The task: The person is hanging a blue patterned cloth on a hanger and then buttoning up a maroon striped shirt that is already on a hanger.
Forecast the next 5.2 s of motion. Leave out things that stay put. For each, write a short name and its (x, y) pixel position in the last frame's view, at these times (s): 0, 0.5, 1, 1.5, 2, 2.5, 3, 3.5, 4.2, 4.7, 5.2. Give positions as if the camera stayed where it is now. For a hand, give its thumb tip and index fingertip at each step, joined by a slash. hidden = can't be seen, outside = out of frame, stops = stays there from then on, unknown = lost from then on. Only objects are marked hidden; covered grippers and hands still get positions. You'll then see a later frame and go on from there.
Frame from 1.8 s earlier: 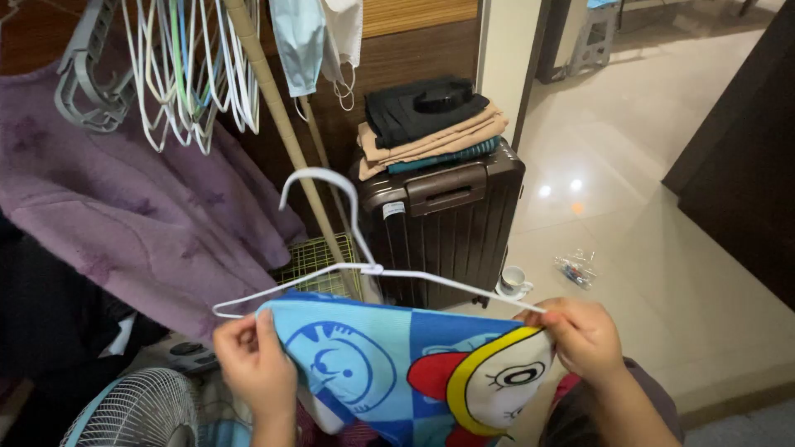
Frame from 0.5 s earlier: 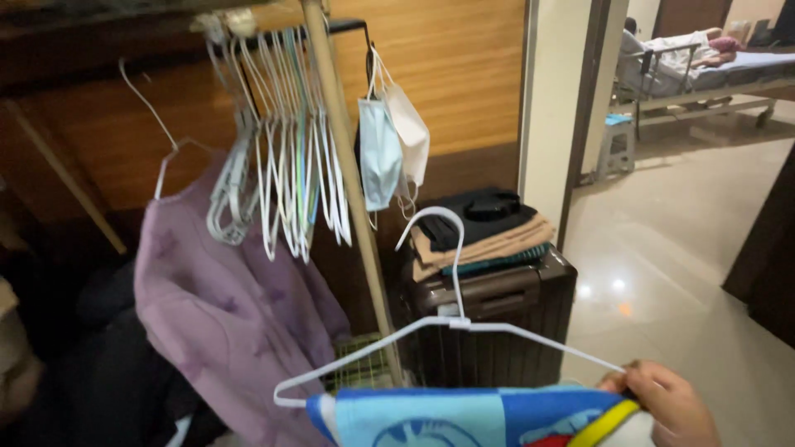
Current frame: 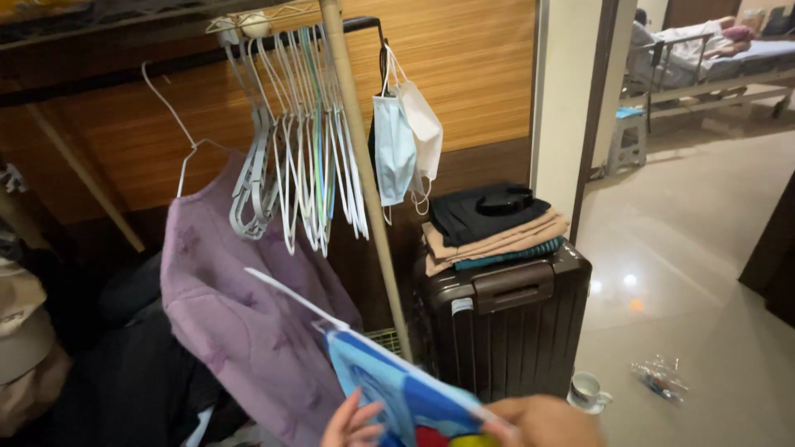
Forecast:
blue cartoon-patterned towel: (404, 400) (360, 386) (338, 338) (338, 378) (335, 358) (327, 343) (333, 283) (307, 289) (334, 274) (314, 292) (299, 297)
white wire hanger: (335, 325) (259, 306) (243, 203) (243, 134) (246, 132) (235, 136) (230, 145) (221, 145) (245, 145) (234, 162) (234, 162)
left hand: (364, 421)/(352, 399) (299, 394)/(306, 383) (249, 290)/(253, 288) (238, 191)/(243, 199) (238, 184)/(240, 195) (234, 193)/(232, 208) (228, 221)/(215, 217) (200, 216)/(203, 218) (230, 313)/(175, 291) (274, 377)/(254, 389) (320, 442)/outside
right hand: (487, 426)/(484, 418) outside (240, 426)/(248, 394) (221, 293)/(227, 283) (230, 282)/(231, 270) (237, 284)/(233, 273) (227, 306)/(226, 293) (219, 352)/(223, 310) (278, 432)/(287, 367) (347, 423)/(340, 416) outside

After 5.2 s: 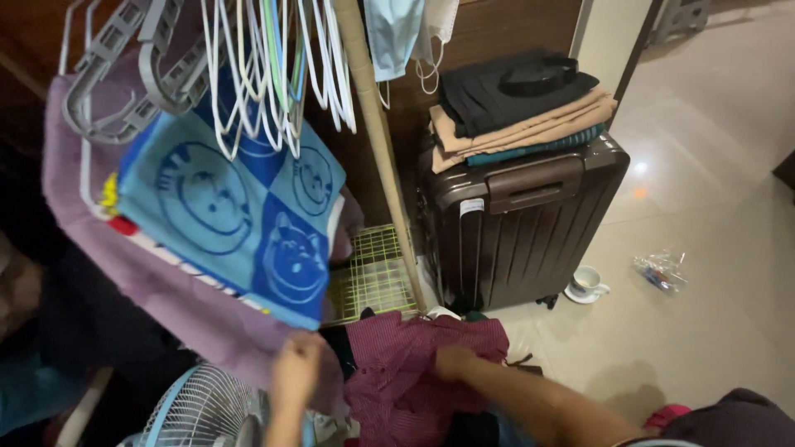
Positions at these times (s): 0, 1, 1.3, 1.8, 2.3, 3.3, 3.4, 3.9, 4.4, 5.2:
bunch of gray plastic hangers: (137, 68) outside outside outside (82, 38) (82, 38) (82, 38) (148, 19) (185, 5) (193, 5)
bunch of white and pastel wire hangers: (276, 68) (326, 9) outside outside outside outside outside (309, 8) outside (320, 12)
left hand: (315, 338)/(305, 346) (374, 350)/(375, 345) (371, 355)/(373, 349) (378, 351)/(381, 349) (390, 347)/(392, 344) (351, 310)/(353, 308) (300, 247)/(300, 247) (251, 102)/(234, 83) (282, 88)/(267, 91) (304, 77)/(285, 78)
right hand: (434, 368)/(440, 367) (190, 58)/(198, 56) (237, 30)/(240, 23) (231, 20)/outside outside (256, 13)/(266, 4) (253, 22)/(261, 7) outside (292, 39)/(295, 24) (295, 17)/outside

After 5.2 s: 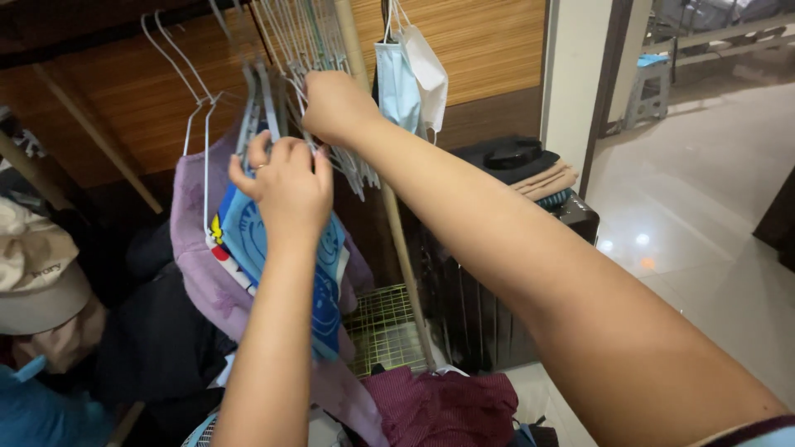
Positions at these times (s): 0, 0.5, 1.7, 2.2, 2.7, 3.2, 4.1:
white wire hanger: (296, 82) (272, 78) (260, 88) (406, 368) (474, 315) (489, 343) (531, 231)
maroon striped shirt: (441, 407) (441, 407) (441, 407) (441, 407) (441, 407) (423, 365) (471, 337)
bunch of gray plastic hangers: (261, 112) (257, 112) (257, 125) (270, 140) stops
bunch of white and pastel wire hangers: (335, 112) (352, 130) stops
left hand: (321, 151)/(307, 153) (313, 145)/(308, 144) (313, 184)/(288, 141) (365, 289)/(333, 258) (428, 347)/(416, 319) (415, 382)/(412, 384) (346, 302)/(350, 287)
right hand: (315, 112)/(313, 100) (289, 110)/(293, 106) (299, 136)/(315, 129) (436, 401)/(433, 380) (466, 321)/(462, 330) (473, 348)/(482, 358) (517, 241)/(501, 224)

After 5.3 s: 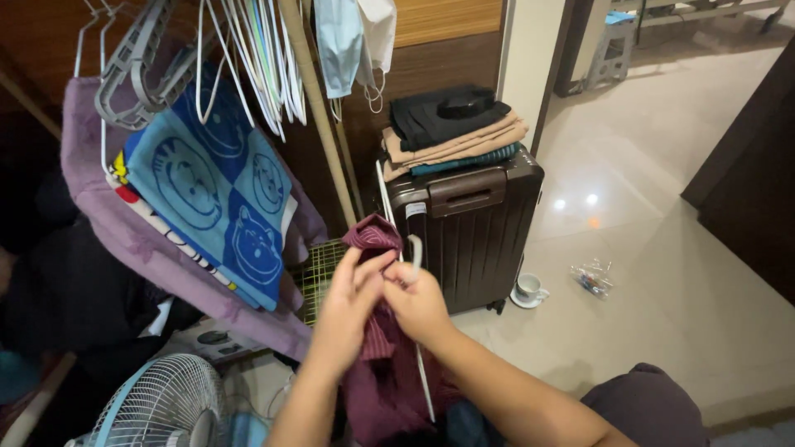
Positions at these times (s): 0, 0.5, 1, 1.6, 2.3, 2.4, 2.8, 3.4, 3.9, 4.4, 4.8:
white wire hanger: (400, 273) (419, 254) (449, 219) (472, 215) (484, 234) (490, 231) (390, 279) (387, 274) (397, 222) (394, 212) (377, 232)
maroon striped shirt: (385, 354) (386, 349) (401, 335) (395, 316) (369, 349) (369, 349) (373, 339) (369, 349) (372, 299) (370, 314) (371, 322)
left hand: (378, 280)/(376, 250) (402, 382)/(389, 359) (435, 446)/(387, 398) (344, 376)/(335, 379) (314, 297)/(312, 287) (309, 266)/(307, 255) (344, 256)/(339, 257) (351, 279)/(348, 263) (248, 266)/(240, 257) (206, 270)/(202, 257) (214, 293)/(217, 278)
right hand: (380, 285)/(382, 290) (398, 251)/(400, 257) (431, 213)/(433, 219) (467, 198)/(466, 201) (527, 216)/(484, 194) (534, 216)/(490, 203) (373, 275)/(391, 281) (376, 242)/(379, 267) (378, 205)/(412, 220) (371, 202)/(403, 209) (366, 227)/(385, 227)

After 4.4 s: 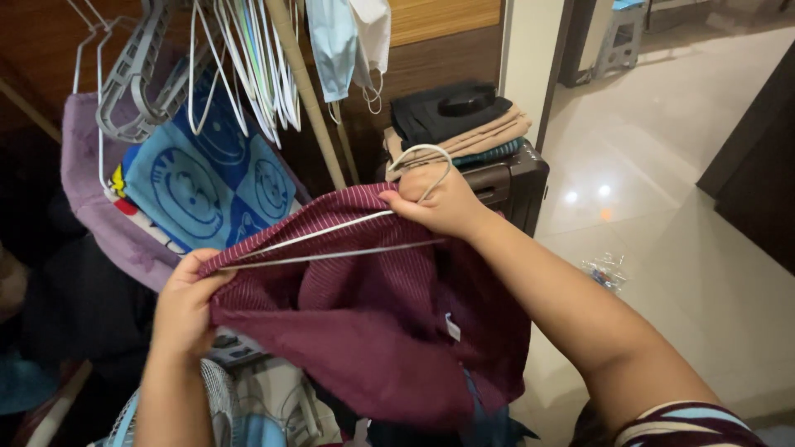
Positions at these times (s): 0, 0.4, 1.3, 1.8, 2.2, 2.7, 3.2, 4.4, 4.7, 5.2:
white wire hanger: (407, 209) (392, 229) (334, 252) (314, 253) (297, 263) (262, 283) (355, 180) (340, 186) (337, 203) (339, 203)
maroon striped shirt: (385, 310) (387, 318) (367, 335) (367, 325) (359, 316) (352, 339) (370, 296) (370, 280) (359, 283) (367, 279)
left hand: (225, 268)/(221, 256) (234, 291)/(237, 276) (302, 277)/(296, 268) (275, 285)/(276, 275) (263, 293)/(262, 278) (234, 315)/(219, 292) (320, 185)/(315, 175) (334, 231)/(312, 222) (277, 215)/(279, 218) (260, 200)/(276, 207)
right hand: (385, 200)/(417, 205) (380, 224)/(399, 224) (374, 268)/(367, 222) (393, 282)/(411, 257) (389, 364)/(382, 355) (447, 275)/(445, 245) (463, 235)/(460, 225) (368, 219)/(378, 206) (397, 183)/(388, 187) (398, 171)/(390, 177)

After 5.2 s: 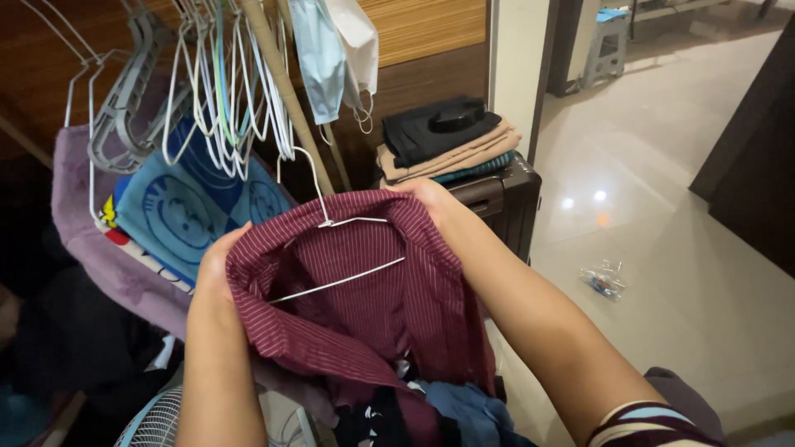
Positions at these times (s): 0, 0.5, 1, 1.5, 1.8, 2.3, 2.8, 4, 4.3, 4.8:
maroon striped shirt: (360, 298) (357, 316) (351, 301) (347, 301) (348, 301) (348, 302) (347, 307) (339, 304) (338, 305) (345, 303)
left hand: (249, 222)/(265, 228) (302, 286)/(299, 299) (368, 343)/(343, 339) (359, 332)/(340, 336) (363, 331)/(338, 333) (368, 327)/(347, 335) (368, 329)/(360, 337) (355, 372)/(347, 365) (331, 364)/(326, 368) (361, 357)/(356, 369)
right hand: (388, 187)/(380, 194) (389, 249)/(391, 248) (413, 291)/(409, 283) (380, 287)/(384, 276) (388, 287)/(392, 272) (397, 281)/(402, 275) (389, 282)/(400, 278) (377, 348)/(384, 344) (377, 348)/(383, 342) (375, 334)/(381, 332)

